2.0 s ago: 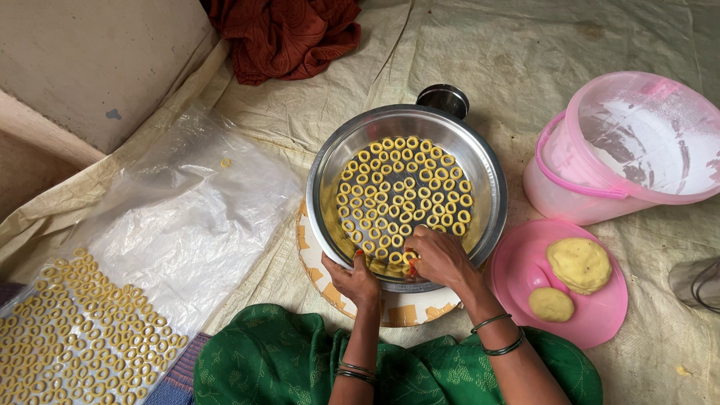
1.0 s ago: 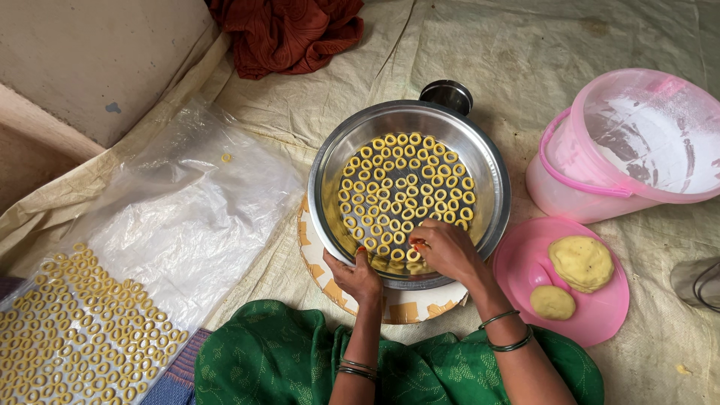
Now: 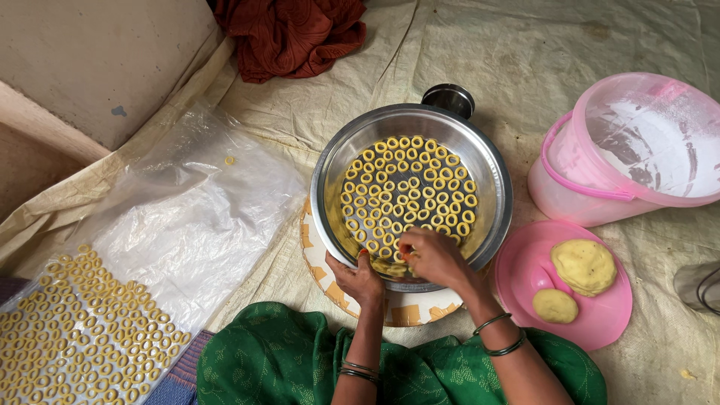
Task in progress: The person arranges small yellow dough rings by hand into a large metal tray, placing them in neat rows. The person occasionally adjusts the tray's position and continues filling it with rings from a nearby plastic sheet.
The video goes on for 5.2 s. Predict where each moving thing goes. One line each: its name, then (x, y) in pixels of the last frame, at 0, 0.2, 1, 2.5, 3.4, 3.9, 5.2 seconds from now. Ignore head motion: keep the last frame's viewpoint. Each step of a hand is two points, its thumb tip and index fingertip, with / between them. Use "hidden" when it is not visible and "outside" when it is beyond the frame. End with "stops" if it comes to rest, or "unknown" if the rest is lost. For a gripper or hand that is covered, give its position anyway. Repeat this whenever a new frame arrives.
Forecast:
right hand: (407, 255)/(404, 252) (425, 238)/(421, 232) (394, 243)/(390, 229) (395, 225)/(391, 220) (380, 232)/(383, 225) (390, 231)/(386, 226) (400, 252)/(383, 246)

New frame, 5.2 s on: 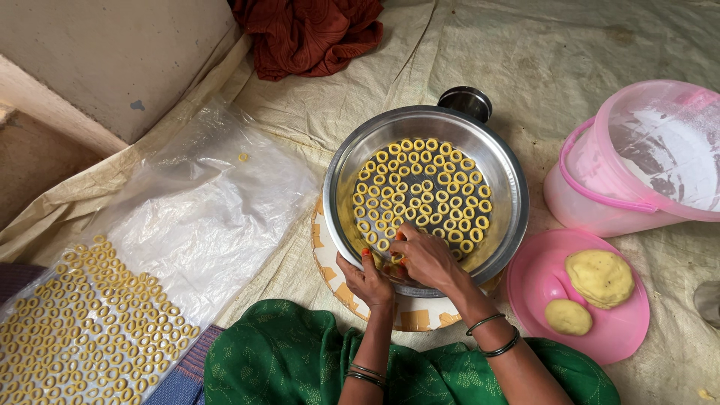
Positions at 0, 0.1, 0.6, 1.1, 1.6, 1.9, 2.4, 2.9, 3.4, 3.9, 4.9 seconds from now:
right hand: (411, 255)/(394, 249) (411, 256)/(395, 248) (414, 264)/(402, 263) (420, 255)/(413, 249) (431, 262)/(414, 263) (429, 253)/(412, 247) (430, 249)/(414, 246) (420, 234)/(416, 229) (400, 235)/(400, 225) (406, 222)/(406, 214) (416, 229)/(407, 221)

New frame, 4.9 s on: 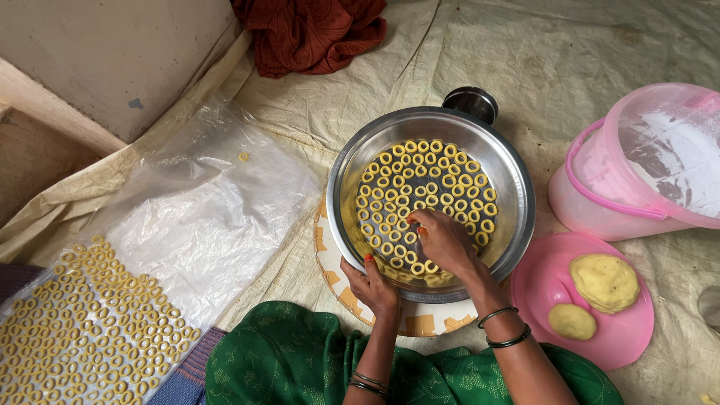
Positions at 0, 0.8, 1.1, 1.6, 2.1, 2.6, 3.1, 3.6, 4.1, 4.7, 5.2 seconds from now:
right hand: (421, 230)/(412, 222) (422, 251)/(409, 248) (429, 249)/(416, 243) (440, 241)/(428, 236) (428, 257)/(416, 252) (431, 261)/(419, 259) (424, 260)/(411, 253) (417, 255)/(405, 246) (407, 258)/(393, 250) stops

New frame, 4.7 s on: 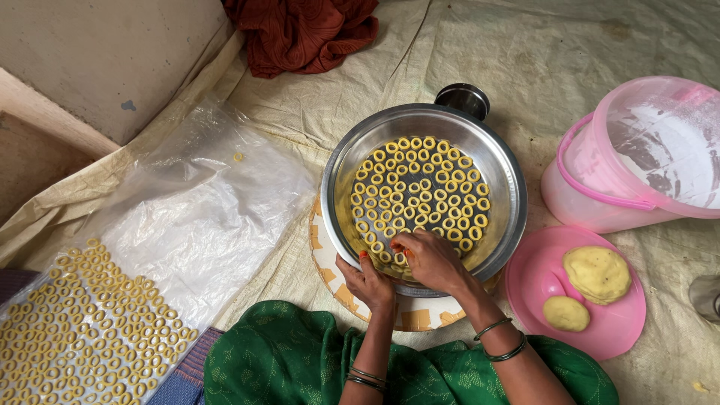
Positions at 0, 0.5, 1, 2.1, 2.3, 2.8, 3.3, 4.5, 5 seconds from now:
left hand: (361, 256)/(346, 247) (361, 255)/(346, 246) (360, 254)/(345, 246) (357, 256)/(342, 247) (356, 253)/(336, 243) (363, 225)/(367, 216) (363, 237)/(368, 230) (356, 222)/(362, 218) (356, 225)/(358, 220)
right hand: (407, 251)/(394, 245) (408, 255)/(390, 248) (412, 246)/(398, 238) (493, 228)/(486, 218) (492, 220)/(486, 209) (452, 236)/(444, 229) stops

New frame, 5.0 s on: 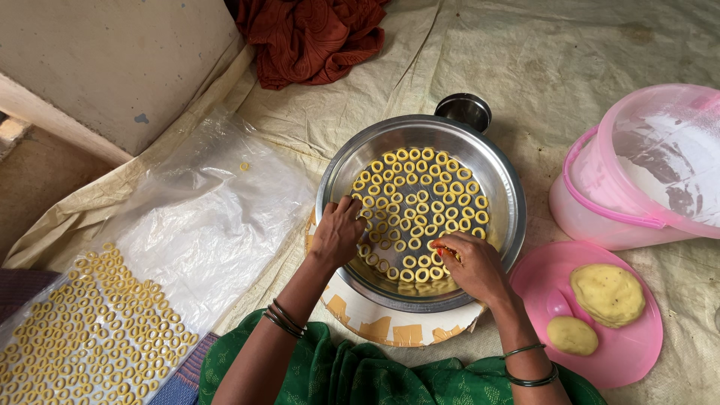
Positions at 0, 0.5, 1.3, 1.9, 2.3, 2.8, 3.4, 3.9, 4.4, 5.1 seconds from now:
left hand: (352, 237)/(355, 232) (355, 241)/(355, 239) (352, 230)/(357, 223) (343, 234)/(347, 230) (339, 232)/(342, 231) (350, 235)/(364, 230) (350, 217)/(355, 213) (347, 215)/(345, 205) (341, 222)/(341, 224) (359, 209)/(364, 208)

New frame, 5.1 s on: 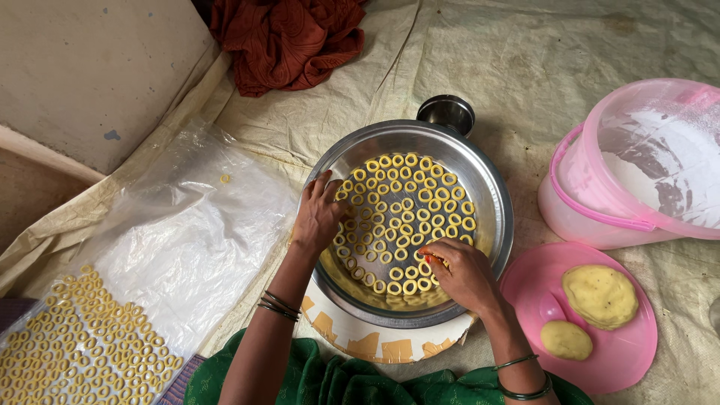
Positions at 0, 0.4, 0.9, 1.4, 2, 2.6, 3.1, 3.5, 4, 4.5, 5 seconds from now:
large round steel tray: (407, 223) (407, 223) (407, 223) (407, 223) (403, 215) (375, 214) (373, 217) (371, 218) (369, 220) (369, 221) (371, 229)
left hand: (344, 218)/(350, 216) (331, 214)/(338, 199) (330, 225)/(331, 218) (332, 235)/(334, 228) (320, 231)/(300, 211) (308, 226)/(303, 223) (307, 223)/(302, 218) stops
right hand: (426, 259)/(421, 251) (428, 259)/(422, 252) (428, 261)/(423, 252) (427, 263)/(422, 255) (406, 275)/(384, 258) (371, 275)/(341, 252) (374, 272)/(355, 261) (367, 268)/(358, 258) (369, 298)/(374, 284) (373, 290)/(377, 279) (342, 240)/(340, 226)

